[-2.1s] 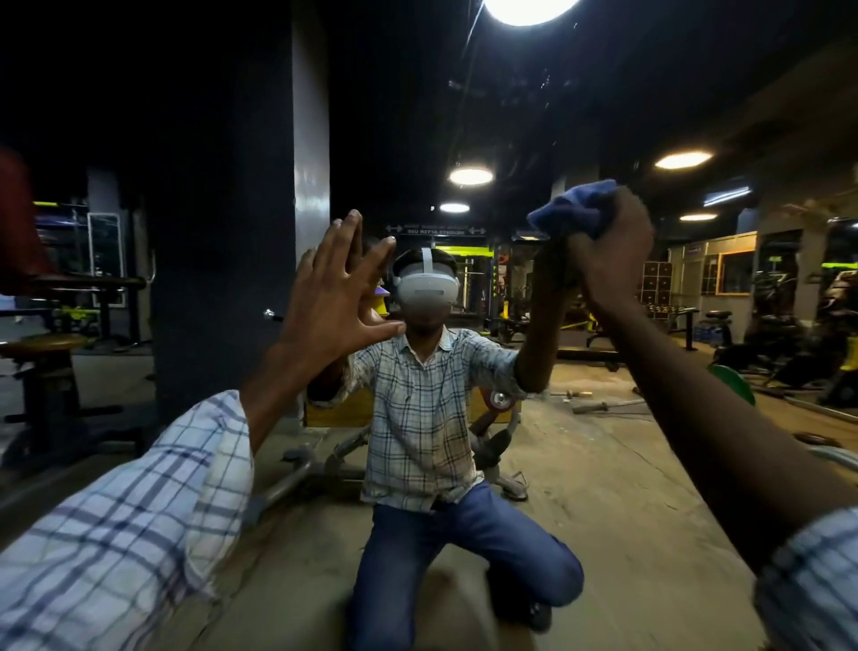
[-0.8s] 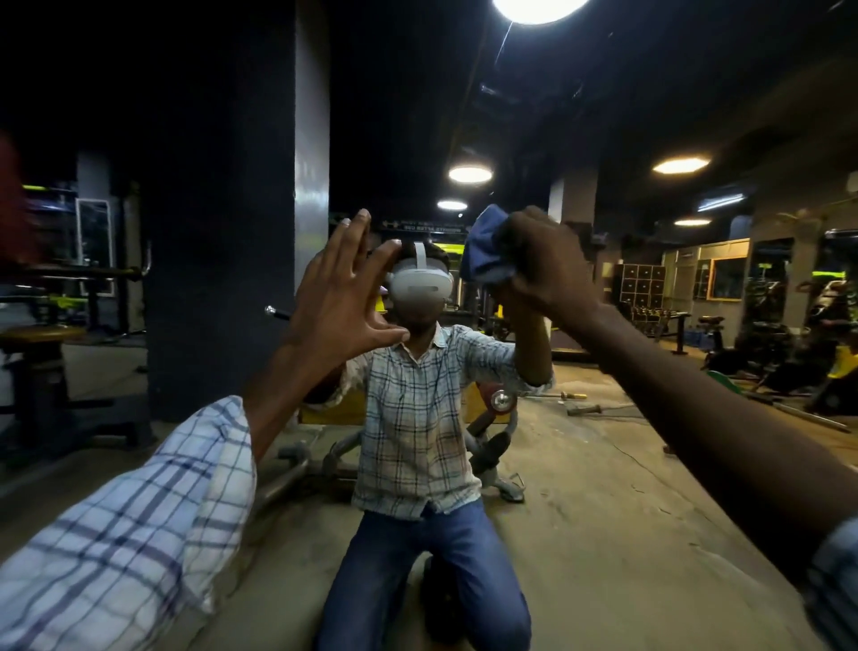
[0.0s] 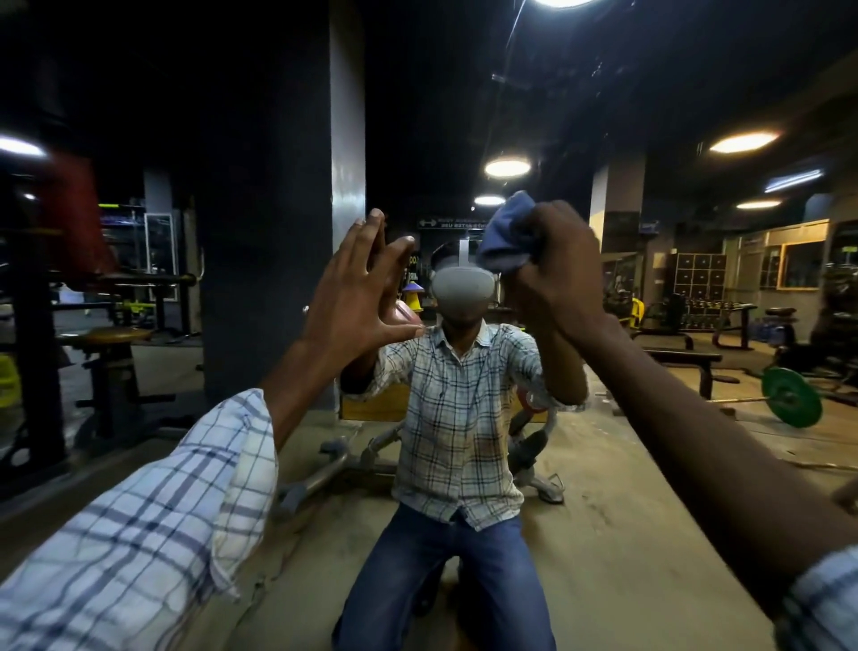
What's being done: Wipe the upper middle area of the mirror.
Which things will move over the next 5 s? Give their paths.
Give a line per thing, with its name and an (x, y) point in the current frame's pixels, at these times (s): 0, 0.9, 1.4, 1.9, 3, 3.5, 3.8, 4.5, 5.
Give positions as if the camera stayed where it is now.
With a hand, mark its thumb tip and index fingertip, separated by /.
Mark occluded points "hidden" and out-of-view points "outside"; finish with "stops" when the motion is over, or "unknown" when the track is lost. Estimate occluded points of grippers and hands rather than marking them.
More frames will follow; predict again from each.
blue cleaning cloth: (508, 232) (537, 324) (551, 225) (430, 226) (343, 261) (346, 269) (367, 267) (355, 242) (329, 191)
left hand: (428, 330)/(407, 233) (433, 331)/(409, 232) (423, 332)/(405, 234) (353, 336)/(333, 239) (279, 350)/(259, 254) (281, 352)/(254, 257) (277, 353)/(253, 258) (281, 352)/(257, 257) (242, 345)/(223, 252)
right hand: (508, 250)/(514, 232) (538, 346)/(542, 320) (542, 240)/(558, 222) (433, 242)/(436, 223) (340, 271)/(359, 255) (346, 281)/(356, 260) (363, 286)/(375, 267) (362, 261)/(353, 234) (328, 198)/(331, 182)

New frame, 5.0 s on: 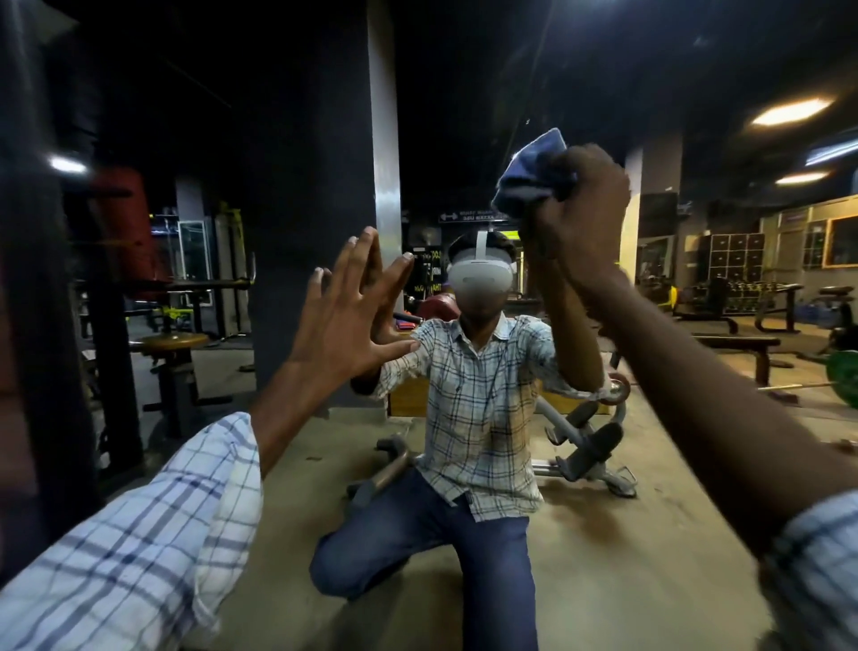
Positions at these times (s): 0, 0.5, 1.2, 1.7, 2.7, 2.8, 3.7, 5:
blue cleaning cloth: (532, 174) (421, 315) (391, 274) (327, 258) (251, 292) (241, 345) (176, 291) (51, 284)
left hand: (423, 344)/(402, 247) (371, 352)/(345, 259) (308, 366)/(288, 276) (258, 365)/(237, 271) (192, 370)/(166, 280) (185, 370)/(162, 280) (115, 363)/(101, 271) (76, 407)/(22, 295)
right hand: (532, 183)/(534, 165) (435, 334)/(429, 310) (391, 289)/(397, 267) (338, 275)/(331, 254) (246, 308)/(257, 289) (241, 368)/(249, 334) (193, 307)/(174, 284) (38, 297)/(62, 279)

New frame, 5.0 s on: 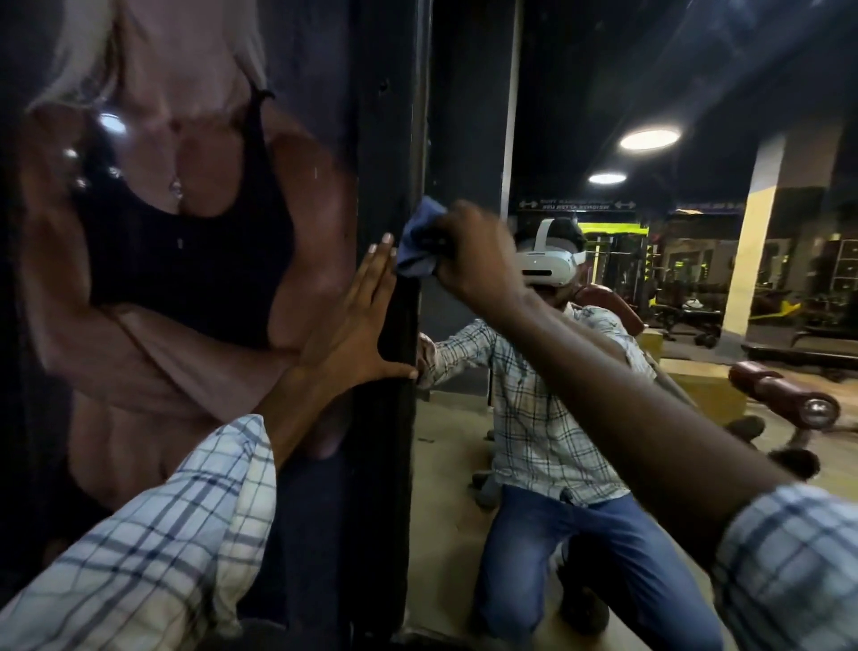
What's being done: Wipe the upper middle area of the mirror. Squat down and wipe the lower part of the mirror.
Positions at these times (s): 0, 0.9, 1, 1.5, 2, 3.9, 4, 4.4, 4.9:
blue cleaning cloth: (421, 239) (515, 365) (533, 391) (578, 621) outside outside outside (641, 402) (466, 337)
left hand: (422, 375)/(387, 248) (420, 383)/(404, 284) (462, 400)/(449, 341) (590, 633)/(584, 599) outside outside outside (425, 458)/(412, 374) (409, 474)/(390, 354)
right hand: (419, 252)/(421, 235) (522, 389)/(522, 374) (538, 413)/(540, 391) (588, 650)/(585, 609) outside unknown

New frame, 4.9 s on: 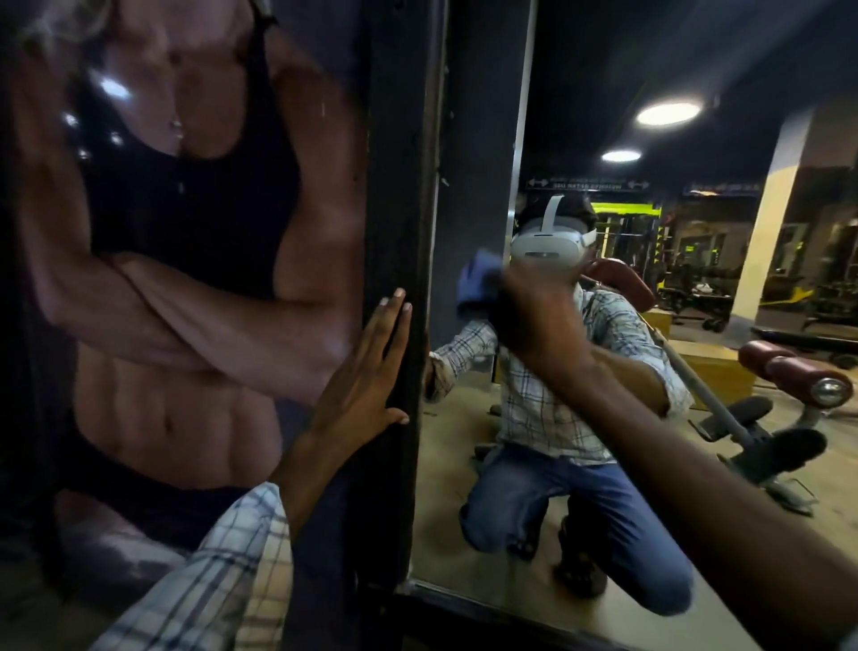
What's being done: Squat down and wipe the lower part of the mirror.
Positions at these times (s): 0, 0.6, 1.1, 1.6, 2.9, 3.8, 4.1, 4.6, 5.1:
blue cleaning cloth: (480, 286) (429, 376) (438, 378) (603, 272) (721, 235) (746, 398) (799, 387) outside (718, 451)
left hand: (416, 427)/(399, 301) (407, 436)/(396, 310) (400, 457)/(391, 335) (408, 457)/(397, 335) (539, 433)/(545, 329) (579, 455)/(604, 360) (629, 451)/(653, 355) (646, 449)/(667, 348) (645, 450)/(667, 347)
right hand: (491, 307)/(491, 284) (450, 381)/(441, 370) (463, 402)/(451, 384) (591, 302)/(605, 287) (707, 262)/(723, 246) (752, 431)/(760, 393) (797, 414)/(821, 376) outside (736, 475)/(734, 429)

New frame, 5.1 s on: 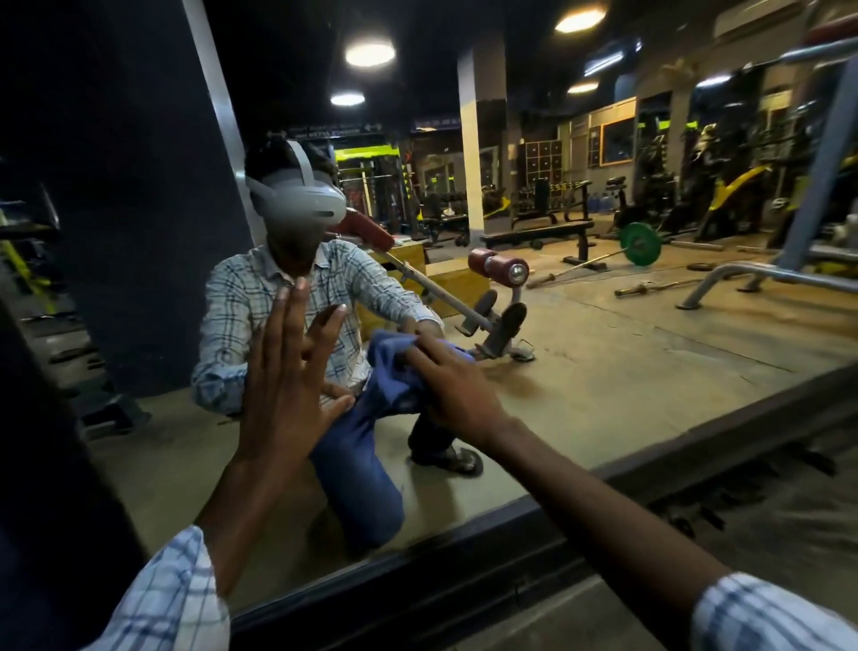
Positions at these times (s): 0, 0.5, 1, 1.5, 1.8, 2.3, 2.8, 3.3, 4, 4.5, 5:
blue cleaning cloth: (399, 372) (502, 326) (498, 216) (530, 293) (544, 354) (610, 293) (618, 278) (618, 277) (599, 287) (616, 222) (668, 226)
left hand: (352, 395)/(329, 301) (352, 388)/(341, 294) (432, 363)/(414, 269) (463, 369)/(443, 276) (481, 368)/(470, 277) (530, 363)/(515, 279) (557, 341)/(533, 271) (547, 350)/(528, 272) (545, 353)/(530, 274) (547, 353)/(532, 269) (556, 349)/(542, 264)
right hand: (416, 385)/(404, 350) (507, 347)/(517, 315) (501, 243)/(511, 209) (541, 313)/(537, 280) (554, 376)/(545, 342) (615, 315)/(623, 284) (622, 305)/(627, 276) (622, 301)/(630, 275) (607, 313)/(602, 284) (624, 242)/(620, 214) (665, 252)/(674, 227)

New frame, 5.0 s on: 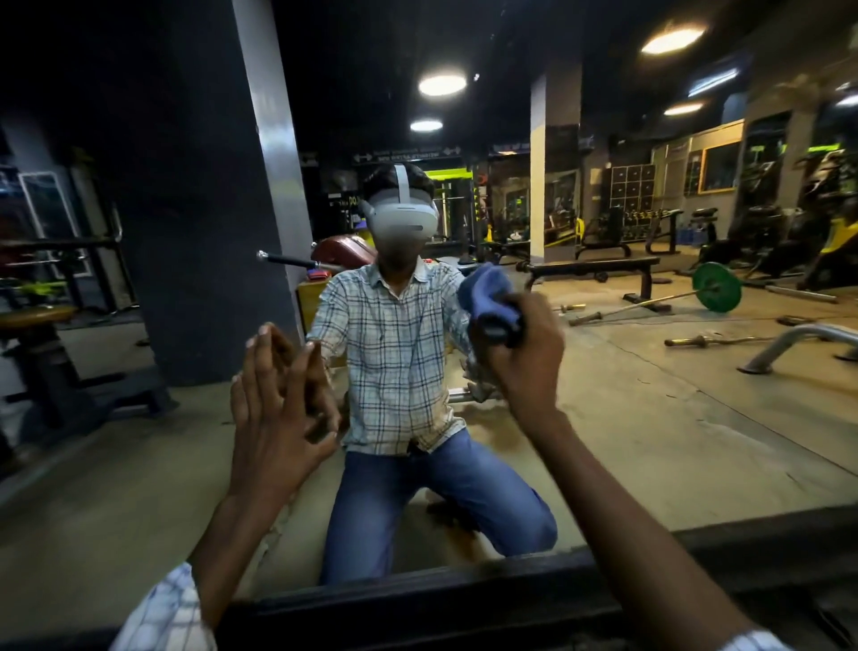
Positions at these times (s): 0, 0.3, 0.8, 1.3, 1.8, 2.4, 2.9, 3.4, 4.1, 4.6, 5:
blue cleaning cloth: (491, 303) (507, 340) (529, 392) (540, 345) (604, 227) (635, 341) (617, 359) (578, 403) (590, 408) (654, 301) (706, 224)
left hand: (339, 432)/(301, 339) (371, 432)/(358, 341) (439, 424)/(418, 331) (465, 410)/(443, 322) (462, 411)/(445, 321) (467, 410)/(445, 321) (513, 412)/(507, 332) (514, 408)/(506, 332) (516, 410)/(511, 328) (519, 411)/(516, 329) (574, 415)/(569, 331)
right hand: (489, 335)/(494, 306) (511, 370)/(515, 343) (530, 418)/(534, 387) (548, 364)/(547, 335) (601, 249)/(618, 221) (635, 365)/(638, 340) (620, 379)/(627, 362) (592, 422)/(585, 391) (606, 431)/(590, 405) (657, 323)/(661, 289) (706, 245)/(723, 220)

